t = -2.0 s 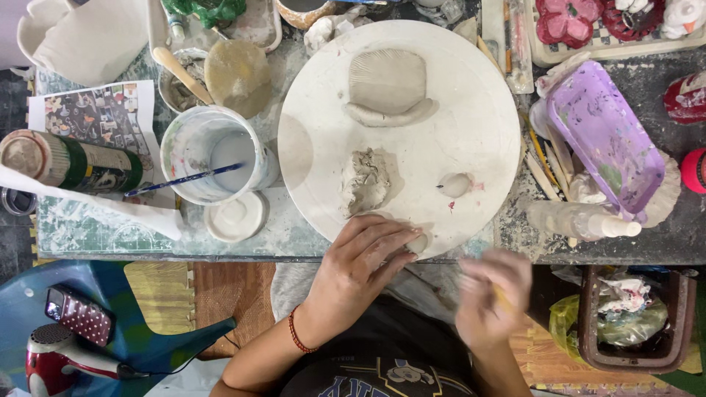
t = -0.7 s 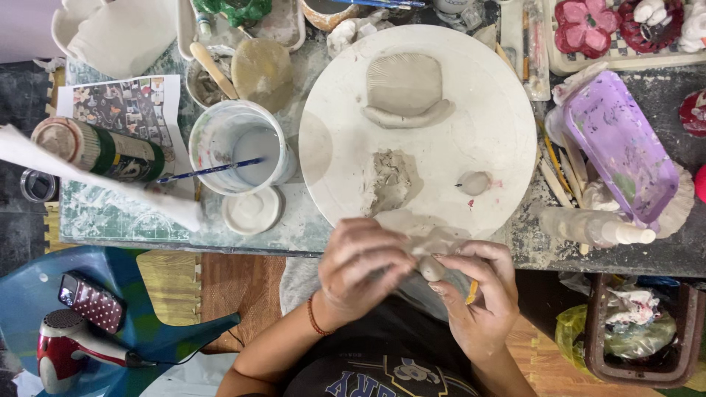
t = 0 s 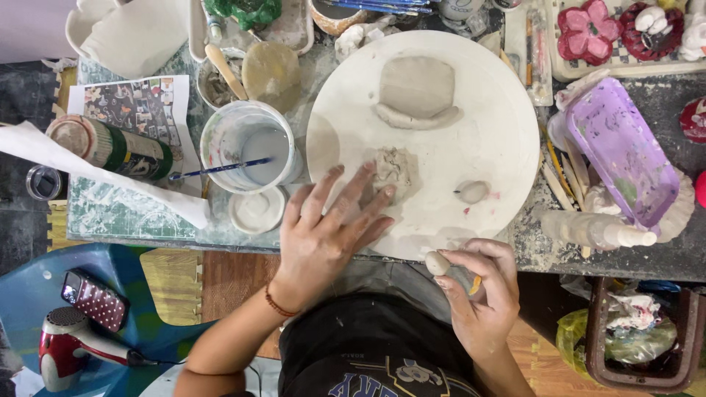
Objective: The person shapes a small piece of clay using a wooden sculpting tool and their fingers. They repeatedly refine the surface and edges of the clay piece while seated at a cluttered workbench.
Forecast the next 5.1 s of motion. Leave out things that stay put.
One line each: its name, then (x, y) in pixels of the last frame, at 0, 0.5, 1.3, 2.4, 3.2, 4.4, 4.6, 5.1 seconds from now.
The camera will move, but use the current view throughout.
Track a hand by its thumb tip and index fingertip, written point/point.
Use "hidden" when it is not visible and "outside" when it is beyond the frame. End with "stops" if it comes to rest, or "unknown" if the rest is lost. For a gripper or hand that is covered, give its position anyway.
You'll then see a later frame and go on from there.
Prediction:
small rounded grey clay piece: (437, 264) (443, 263) (447, 294) (445, 290) (435, 282) (459, 287) (455, 303) (451, 311)
yellow sculpting tool: (475, 285) (478, 300) (486, 334) (489, 318) (479, 306) (507, 302) (494, 308) (499, 317)
left hand: (388, 217)/(389, 185) (365, 213)/(368, 188) (433, 306)/(432, 283) (435, 303)/(429, 283) (357, 171)/(364, 146) (443, 301)/(458, 278) (443, 316)/(463, 297) (445, 317)/(448, 323)
right hand: (436, 275)/(450, 253) (437, 275)/(461, 256) (441, 302)/(463, 281) (437, 302)/(455, 272) (429, 294)/(448, 268) (439, 303)/(469, 261) (437, 329)/(445, 279) (442, 318)/(450, 282)

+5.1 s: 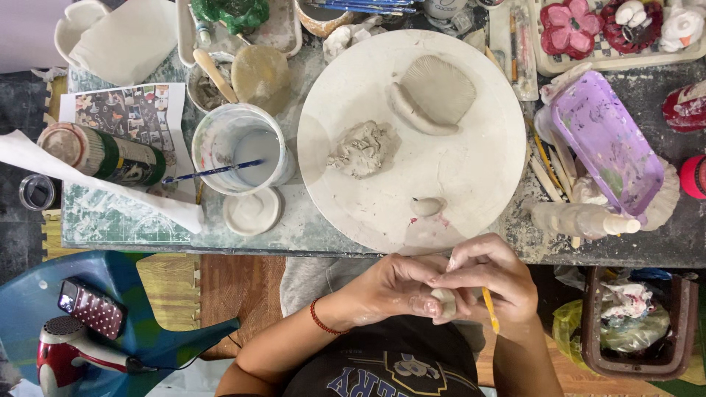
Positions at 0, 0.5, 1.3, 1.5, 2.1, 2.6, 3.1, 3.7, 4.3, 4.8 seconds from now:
small rounded grey clay piece: (442, 304) (434, 286) (435, 273) (433, 269) (434, 268) (433, 268) (433, 269) (437, 271) (438, 290) (427, 282)
yellow sculpting tool: (490, 308) (503, 296) (491, 296) (490, 294) (490, 280) (485, 274) (483, 271) (482, 273) (480, 302) (547, 306)
left hand: (436, 311)/(440, 316) (417, 280)/(441, 303) (416, 266)/(431, 297) (413, 258)/(455, 278) (417, 261)/(461, 276) (418, 260)/(458, 276) (418, 260)/(459, 276) (417, 266)/(451, 284) (422, 296)/(453, 283) (432, 289)/(433, 271)
right hand: (434, 311)/(441, 276) (440, 293)/(447, 266) (435, 289)/(448, 253) (447, 283)/(449, 249) (428, 283)/(447, 251) (425, 282)/(447, 250) (425, 279)/(445, 248) (426, 285)/(443, 252) (427, 311)/(435, 271) (554, 308)/(492, 287)

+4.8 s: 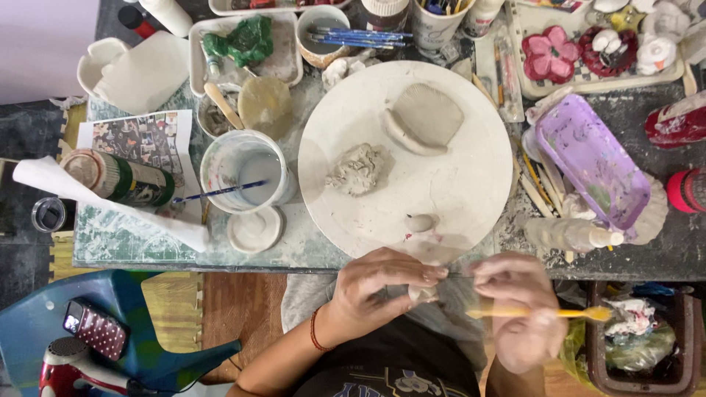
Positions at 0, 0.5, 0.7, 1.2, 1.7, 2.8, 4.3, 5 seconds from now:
small rounded grey clay piece: (422, 291) (423, 269) (410, 259) (451, 268) (463, 250) (458, 240) stops
yellow sculpting tool: (538, 313) (504, 315) (514, 296) (640, 310) hidden hidden (475, 337) hidden
clear spray bottle: (571, 234) (571, 234) (571, 234) (571, 234) (560, 310) (486, 316) (523, 339) (529, 327)
left hand: (427, 299)/(427, 280) (428, 284)/(421, 259) (417, 268)/(414, 245) (454, 281)/(453, 257) (466, 262)/(464, 238) (459, 250)/(462, 229) stops
right hand: (545, 315)/(486, 296) (492, 311)/(501, 297) (502, 285)/(518, 278) (609, 268)/(655, 278) (586, 324)/(619, 248) (462, 311)/(511, 295) (562, 314)/(513, 269) (495, 311)/(556, 297)

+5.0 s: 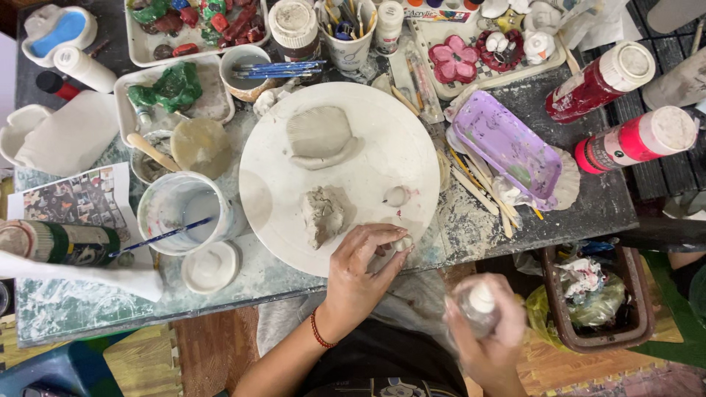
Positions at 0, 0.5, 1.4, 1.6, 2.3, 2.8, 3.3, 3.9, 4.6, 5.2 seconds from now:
yellow sculpting tool: hidden hidden (532, 251) (554, 285) (449, 247) (442, 268) (458, 257) (465, 260) (461, 267) (473, 268)
clear spray bottle: (474, 308) (472, 310) (489, 224) stops
right hand: (449, 303)/(490, 275) (449, 305)/(467, 284) (497, 229)/(565, 242) (583, 289)/(552, 264) (445, 243)/(456, 239) (443, 273)/(457, 266) (453, 258)/(455, 253) (479, 260)/(487, 255) (472, 266)/(488, 261) (488, 267)/(500, 260)

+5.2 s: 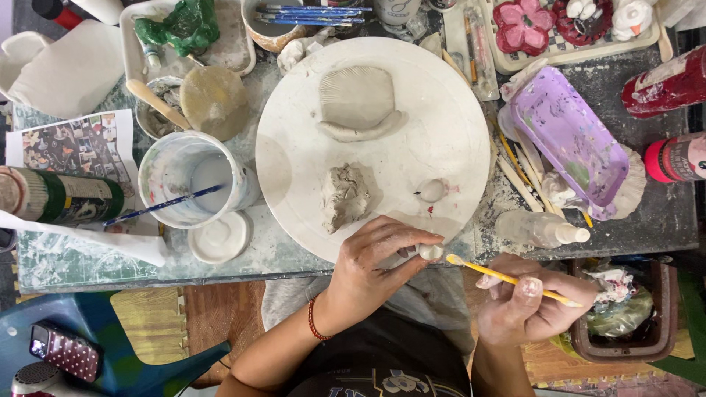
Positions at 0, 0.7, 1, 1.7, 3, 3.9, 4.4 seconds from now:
yellow sculpting tool: (512, 280) (502, 274) (514, 274) (498, 275) (498, 287) (503, 279) (505, 275)
right hand: (533, 286)/(544, 275) (519, 276)/(532, 269) (533, 274)/(544, 271) (513, 278)/(531, 271) (513, 292)/(532, 283) (524, 279)/(535, 272) (528, 270)/(530, 268)

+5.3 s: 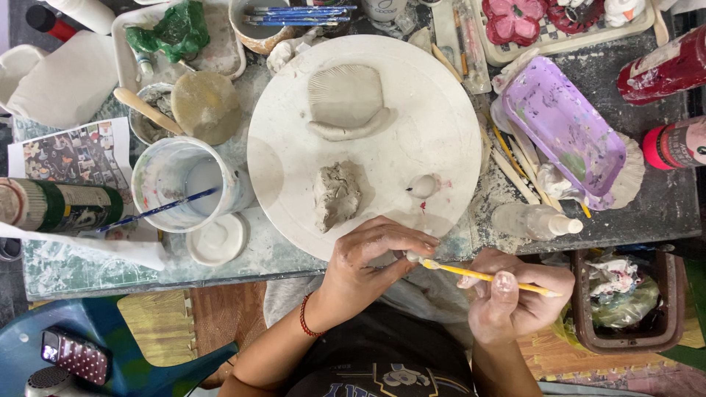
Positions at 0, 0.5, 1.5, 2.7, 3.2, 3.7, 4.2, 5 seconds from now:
small rounded grey clay piece: (417, 257) (419, 256) (420, 253) (416, 244) stops
yellow sculpting tool: (489, 279) (488, 283) (452, 293) (428, 278) (424, 273) (424, 282) (425, 274) (417, 272)
left hand: (415, 263)/(426, 249) (416, 263)/(427, 248) (427, 270)/(420, 243) (424, 258)/(415, 231) (421, 254)/(413, 230) (425, 254)/(411, 231) (426, 257)/(415, 232) (428, 253)/(416, 226)
right hand: (507, 279)/(522, 268) (505, 286)/(518, 274) (471, 327)/(494, 326) (429, 304)/(434, 288) (425, 294)/(434, 293) (424, 299)/(428, 305) (427, 292)/(436, 288) (422, 294)/(428, 292)

